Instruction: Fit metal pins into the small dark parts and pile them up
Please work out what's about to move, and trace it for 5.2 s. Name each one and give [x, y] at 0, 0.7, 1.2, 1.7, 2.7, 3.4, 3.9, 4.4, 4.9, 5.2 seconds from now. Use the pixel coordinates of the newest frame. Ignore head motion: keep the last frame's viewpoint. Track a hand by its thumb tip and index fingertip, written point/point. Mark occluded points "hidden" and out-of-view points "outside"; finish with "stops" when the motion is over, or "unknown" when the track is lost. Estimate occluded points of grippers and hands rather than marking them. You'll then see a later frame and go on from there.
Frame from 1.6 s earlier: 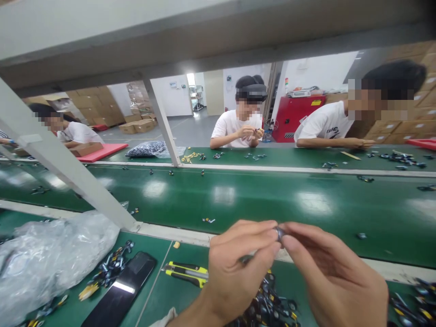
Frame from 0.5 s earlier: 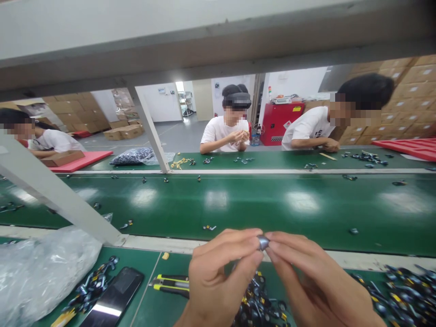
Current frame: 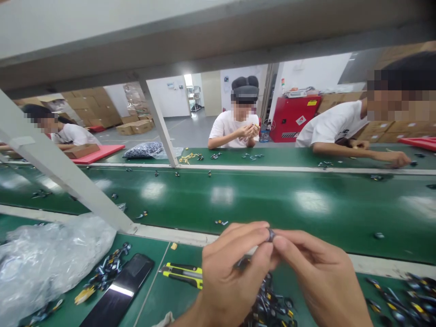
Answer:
dark blue earbud: [270, 235] [273, 234] [278, 240] [287, 275] [281, 271] [286, 225] hidden hidden hidden [336, 227]
dark blue earbud: [221, 223] [221, 223] [221, 223] [221, 223] [221, 223] [254, 229] [260, 223] [262, 221] [268, 235] [272, 241]
left hand: [267, 244]/[280, 234] [270, 243]/[280, 233] [275, 249]/[290, 244] [305, 298]/[295, 245] [295, 276]/[295, 231] [257, 236]/[257, 231] [257, 216]/[256, 216] [266, 226]/[259, 209] [268, 234]/[271, 230] [269, 234]/[272, 226]
right hand: [270, 235]/[264, 235] [274, 239]/[266, 228] [280, 234]/[281, 247] [290, 257]/[286, 283] [274, 242]/[262, 276] [271, 222]/[271, 215] [259, 225]/[251, 216] [268, 229]/[262, 219] [269, 234]/[261, 231] [269, 238]/[259, 226]

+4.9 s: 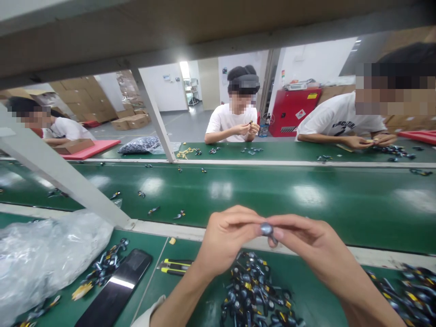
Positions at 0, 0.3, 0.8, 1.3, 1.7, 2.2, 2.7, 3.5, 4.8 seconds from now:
dark blue earbud: [268, 231] [272, 236] [276, 243] [273, 244] [272, 230] [276, 231] [268, 222] [270, 229] [271, 231]
left hand: [268, 230]/[271, 226] [269, 230]/[272, 221] [266, 231]/[277, 235] [267, 231]/[279, 230] [263, 227]/[270, 214] [274, 228]/[268, 217] [262, 227]/[273, 219] [264, 228]/[273, 224] [267, 240]/[276, 235]
right hand: [269, 230]/[261, 227] [268, 234]/[258, 222] [270, 234]/[267, 227] [270, 240]/[267, 228] [274, 227]/[263, 222] [278, 223]/[267, 220] [274, 226]/[263, 218] [267, 225]/[256, 219] [271, 230]/[268, 228]

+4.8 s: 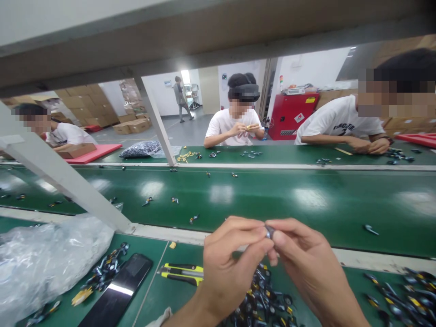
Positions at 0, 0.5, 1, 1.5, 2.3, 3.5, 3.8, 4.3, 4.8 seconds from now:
right hand: [269, 232]/[266, 230] [260, 239]/[264, 248] [268, 235]/[266, 237] [264, 236]/[264, 234] [271, 237]/[270, 238] [271, 239]/[270, 236] [272, 237]/[272, 236] [272, 234]/[273, 231] [271, 236]/[274, 232]

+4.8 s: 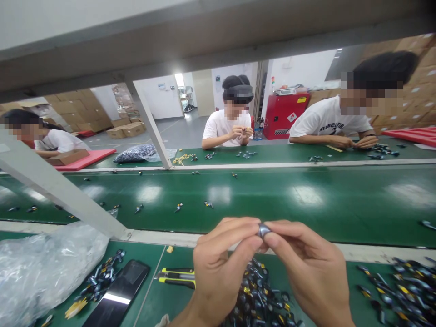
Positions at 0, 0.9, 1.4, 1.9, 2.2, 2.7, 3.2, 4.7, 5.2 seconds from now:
dark blue earbud: [264, 231] [269, 241] [262, 326] outside outside outside [299, 222] [279, 250] [279, 250]
dark blue earbud: hidden hidden [292, 240] [292, 240] [292, 240] [292, 240] hidden outside outside
left hand: [258, 238]/[268, 230] [261, 254]/[273, 240] outside/[270, 326] outside outside outside [246, 321]/[254, 317] outside outside/[252, 317]
right hand: [262, 234]/[264, 231] [264, 242]/[266, 253] [261, 319]/outside outside outside outside [287, 222]/[290, 217] outside/[264, 323] outside

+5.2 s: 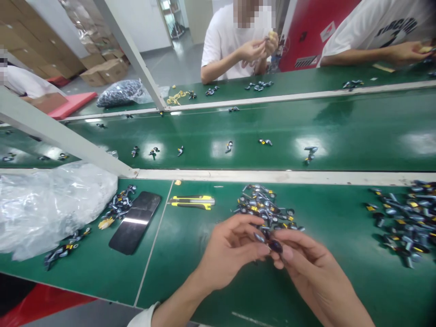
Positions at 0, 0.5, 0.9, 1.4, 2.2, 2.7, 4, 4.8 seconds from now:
left hand: [274, 250]/[265, 223] [265, 242]/[271, 238] [269, 248]/[277, 250] [267, 244]/[275, 246] [262, 257]/[274, 248] [265, 254]/[276, 240] [266, 251]/[279, 246] [271, 252]/[285, 242]
right hand: [280, 246]/[276, 236] [276, 246]/[274, 237] [273, 248]/[270, 240] [267, 248]/[264, 242] [277, 244]/[272, 242] [276, 248]/[270, 240] [268, 251]/[267, 249] [275, 248]/[272, 248]

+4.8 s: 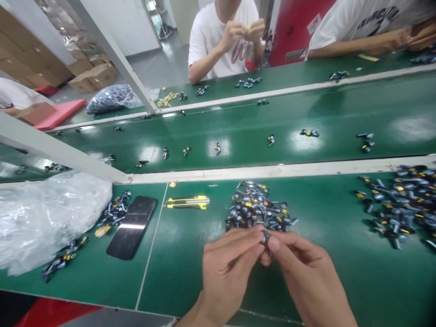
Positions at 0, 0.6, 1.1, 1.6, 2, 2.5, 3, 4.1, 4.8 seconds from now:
dark blue earbud: [265, 238] [275, 242] [288, 284] hidden [265, 225] [297, 131] stops
dark earbud with yellow tab: [217, 147] [217, 147] [217, 147] [217, 147] [217, 147] [212, 146] [208, 146] [244, 215] [258, 203]
left hand: [262, 245]/[273, 235] [267, 256]/[278, 245] [292, 305]/[284, 253] [292, 325]/[290, 264] [232, 228]/[242, 227] [252, 150]/[249, 141] [212, 148]/[214, 147] [249, 213]/[261, 216] [249, 202]/[255, 195]
right hand: [266, 241]/[264, 241] [266, 248]/[270, 249] [283, 260]/[271, 273] [275, 275]/[268, 298] [266, 221]/[255, 221] [285, 133]/[289, 127] [397, 132]/[411, 128] [286, 186]/[296, 204] [250, 210]/[244, 194]

